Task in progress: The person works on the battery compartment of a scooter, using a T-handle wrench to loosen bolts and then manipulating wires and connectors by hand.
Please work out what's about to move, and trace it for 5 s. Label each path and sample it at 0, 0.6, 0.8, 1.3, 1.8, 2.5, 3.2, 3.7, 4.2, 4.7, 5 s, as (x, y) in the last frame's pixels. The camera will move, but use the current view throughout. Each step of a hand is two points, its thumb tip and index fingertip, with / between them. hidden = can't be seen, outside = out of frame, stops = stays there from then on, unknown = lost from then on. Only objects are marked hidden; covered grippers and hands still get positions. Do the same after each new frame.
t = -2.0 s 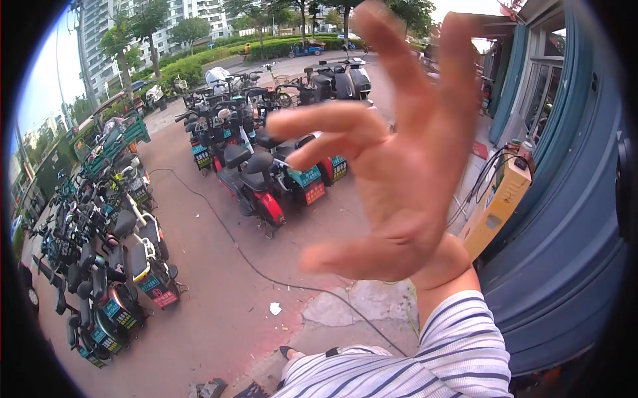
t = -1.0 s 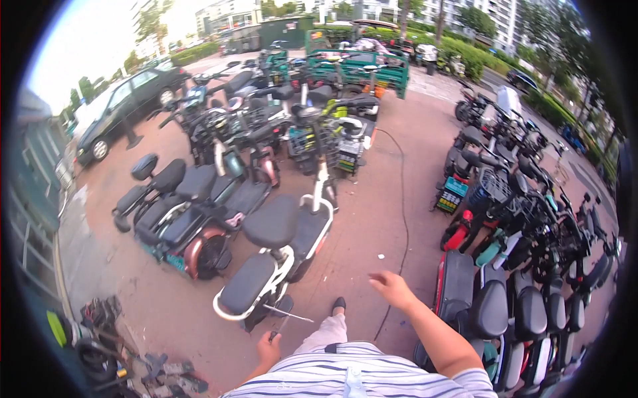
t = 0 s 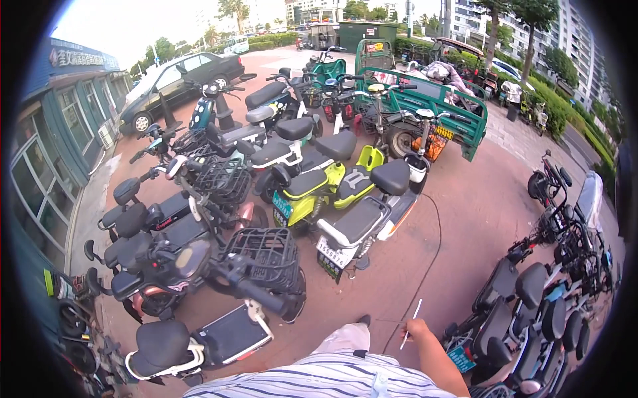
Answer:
metal T-handle wrench: (409, 326) (478, 242) (486, 222) (501, 189) (519, 213) (545, 187) (562, 199) stops
bunch of black cables with red terminal caps: hidden hidden hidden hidden (501, 150) (498, 157) (548, 171) (551, 181) (548, 181) (550, 185) (551, 186)
left hand: (278, 353)/(274, 353) (377, 241)/(368, 245) (409, 220)/(402, 223) (477, 165)/(473, 166) (500, 149)/(500, 151) (508, 161)/(507, 163) (549, 171)/(549, 172) (553, 184)/(552, 183) (550, 185)/(549, 183) stops
right hand: (406, 321)/(402, 326) (473, 239)/(473, 241) (482, 219)/(483, 220) (499, 188)/(497, 188) (514, 211)/(512, 211) (542, 186)/(543, 186) (560, 198)/(560, 198) stops

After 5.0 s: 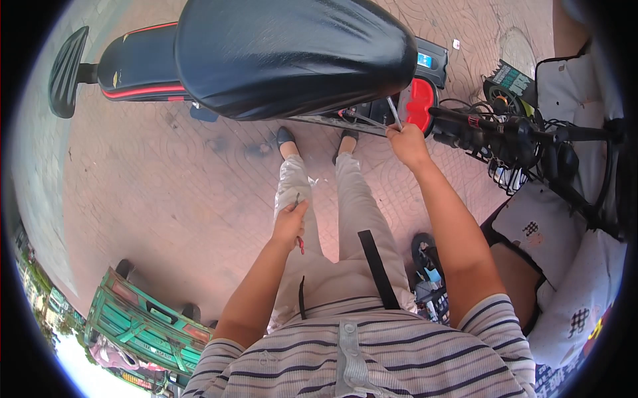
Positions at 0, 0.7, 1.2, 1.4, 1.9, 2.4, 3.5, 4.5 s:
metal T-handle wrench: (379, 123) (383, 109) (382, 111) (383, 111) (397, 129) hidden (386, 127) (383, 146)
bunch of black cables with red terminal caps: (298, 223) (302, 229) (304, 224) (305, 223) (307, 218) hidden (348, 150) (344, 138)
right hand: (388, 130)/(389, 132) (386, 110)/(389, 114) (386, 111)/(391, 117) (386, 111)/(390, 116) (384, 110)/(382, 111) (379, 110)/(374, 106) (380, 142)/(375, 133) (387, 179)/(378, 167)

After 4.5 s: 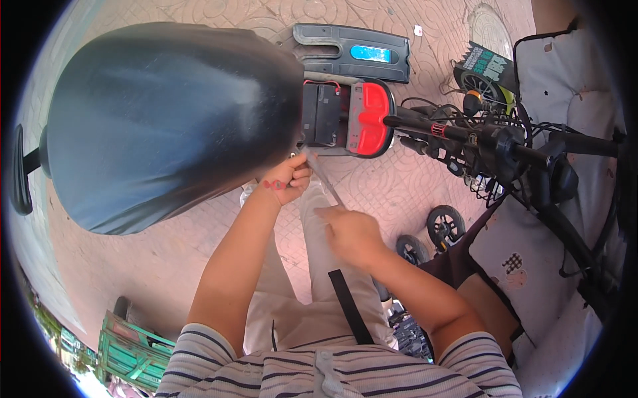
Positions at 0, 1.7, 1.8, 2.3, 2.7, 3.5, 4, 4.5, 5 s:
metal T-handle wrench: (325, 182) (324, 182) (321, 181) (317, 178) (315, 183) (265, 214) (257, 232) (234, 234) (258, 241)
bunch of black cables with red terminal caps: (281, 177) (292, 198) (289, 196) (279, 187) (275, 191) (243, 214) (233, 221) (224, 229) (238, 246)
left hand: (307, 149)/(313, 158) (308, 152)/(312, 158) (309, 154)/(312, 161) (304, 153)/(308, 159) (304, 157)/(309, 162) (272, 174)/(288, 173) (269, 181)/(285, 181) (255, 193)/(272, 195) (264, 233)/(280, 237)
right hand: (329, 225)/(319, 211) (329, 216)/(327, 193) (325, 202)/(324, 172) (328, 199)/(332, 166) (314, 230)/(307, 210) (295, 142)/(293, 141) (291, 143)/(289, 136) (297, 139)/(293, 134) (301, 188)/(296, 185)

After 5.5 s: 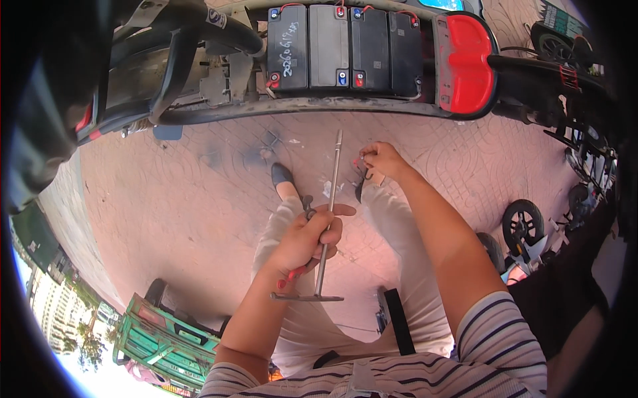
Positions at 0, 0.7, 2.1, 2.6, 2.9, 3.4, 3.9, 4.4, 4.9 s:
metal T-handle wrench: (329, 219) (369, 137) (407, 144) (441, 136) (443, 125) (435, 74) (430, 68) (438, 62) (434, 61)
bunch of black cables with red terminal caps: (301, 244) (344, 169) (350, 119) (364, 113) (366, 108) (367, 100) (374, 96) (382, 88) (390, 89)
left hand: (334, 212)/(354, 216) (373, 148)/(379, 153) (384, 95)/(402, 120) (390, 87)/(410, 105) (391, 83)/(411, 100) (387, 72)/(404, 83) (387, 59)/(409, 68) (394, 57)/(400, 64) (396, 55)/(401, 59)
right hand: (364, 159)/(359, 156) (368, 143)/(370, 135) (432, 206)/(432, 186) (467, 177)/(472, 150) (471, 161)/(475, 136) (471, 77)/(466, 57) (419, 13)/(473, 51) (500, 74)/(511, 29) (506, 103)/(479, 69)

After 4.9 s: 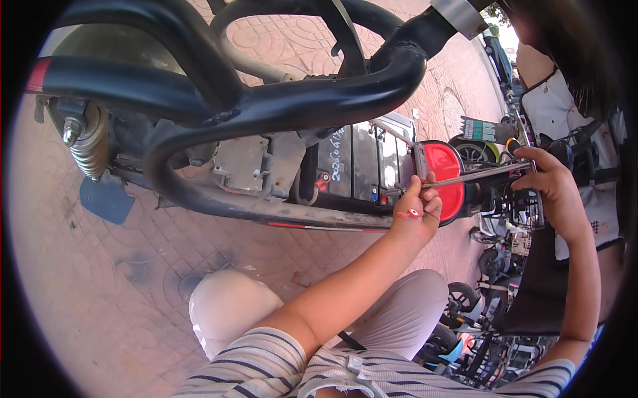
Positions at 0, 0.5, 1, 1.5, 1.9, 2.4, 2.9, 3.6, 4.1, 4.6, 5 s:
metal T-handle wrench: (474, 175) (479, 188) (478, 187) (475, 206) (480, 206) (477, 209) (476, 203) (475, 219) (474, 215) (477, 224) (485, 243)
bunch of black cables with red terminal caps: (407, 204) (405, 207) (415, 205) (420, 215) (425, 219) (425, 221) (421, 219) (425, 231) (431, 233) (441, 231) (455, 246)
left hand: (413, 174)/(423, 177) (413, 176)/(425, 181) (427, 177)/(440, 180) (432, 183)/(443, 190) (437, 184)/(448, 192) (435, 183)/(445, 193) (432, 180)/(444, 190) (433, 186)/(444, 202) (425, 186)/(439, 197) (437, 194)/(448, 204) (457, 207)/(464, 218)
right hand: (532, 187)/(521, 174) (540, 205)/(524, 203) (545, 230)/(523, 212) (560, 214)/(532, 173) (551, 218)/(534, 196) (545, 252)/(525, 247) (542, 266)/(518, 251) (556, 222)/(546, 171) (484, 192)/(482, 182) (415, 204)/(385, 188) (385, 196)/(385, 192)

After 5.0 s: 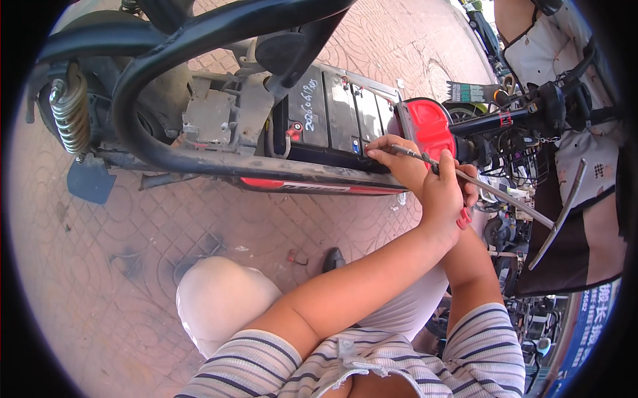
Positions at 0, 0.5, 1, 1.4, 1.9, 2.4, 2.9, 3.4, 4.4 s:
metal T-handle wrench: (483, 187) (468, 242) (435, 240) (417, 249) (407, 255) (375, 240) (364, 232) (339, 234) (338, 238)
bunch of black cables with red terminal caps: (451, 194) (466, 244) (426, 243) (407, 248) (397, 248) (353, 238) (347, 232) (330, 236) (388, 217)
left hand: (446, 150)/(456, 163) (459, 195)/(473, 217) (415, 210)/(425, 222) (400, 223)/(407, 234) (395, 223)/(400, 232) (337, 217)/(347, 225) (333, 215)/(345, 224) (332, 221)/(333, 232) (388, 212)/(391, 215)
right hand: (370, 154)/(370, 150) (315, 260)/(312, 256) (327, 228)/(321, 228) (374, 218)/(365, 215) (355, 217)/(352, 222) (336, 246)/(334, 248) (410, 219)/(401, 225) (373, 218)/(365, 224) (397, 205)/(400, 212)

